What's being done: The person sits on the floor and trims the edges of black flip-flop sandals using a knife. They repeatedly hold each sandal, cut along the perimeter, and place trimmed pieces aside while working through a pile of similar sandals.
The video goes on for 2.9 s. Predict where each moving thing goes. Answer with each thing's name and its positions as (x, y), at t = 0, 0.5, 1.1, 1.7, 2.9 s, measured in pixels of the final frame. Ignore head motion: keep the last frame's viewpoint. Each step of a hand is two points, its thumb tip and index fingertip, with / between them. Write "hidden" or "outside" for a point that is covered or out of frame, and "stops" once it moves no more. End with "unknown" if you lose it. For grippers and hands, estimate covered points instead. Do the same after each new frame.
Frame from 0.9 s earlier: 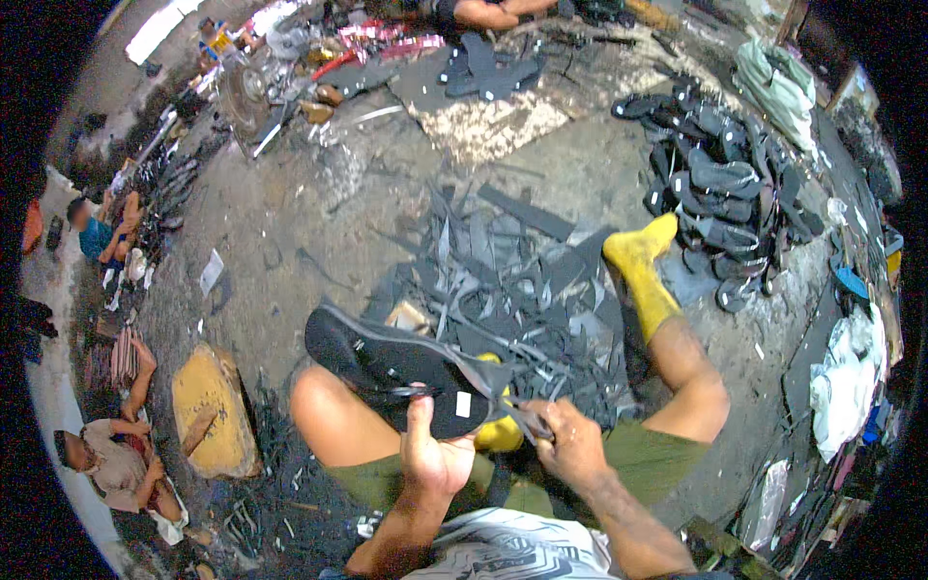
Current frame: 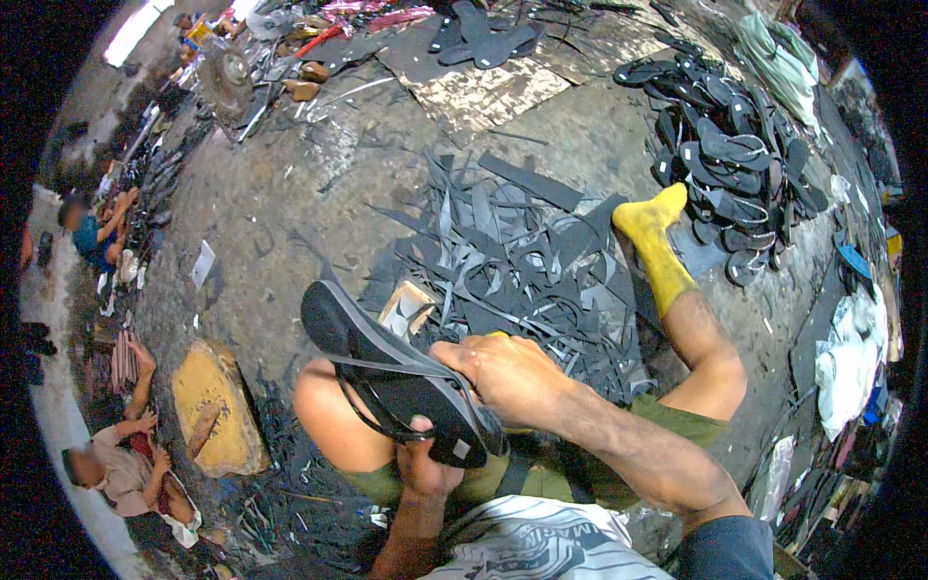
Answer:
black flip-flop sandal: (403, 384) (432, 393) (467, 418) (446, 480) (417, 374)
long-bladed knife: (406, 370) (361, 248) (507, 240) (414, 401) (505, 364)
gray rubber edge strip: (471, 394) (448, 329) hidden hidden hidden
left hand: (410, 417)/(436, 386) (467, 440)/(462, 414) (387, 435)/(425, 349) (444, 437)/(456, 417) (452, 400)/(458, 382)
right hand: (458, 386)/(440, 360) (376, 238)/(372, 214) (482, 372)/(494, 330) (506, 413)/(485, 387) (488, 375)/(492, 356)

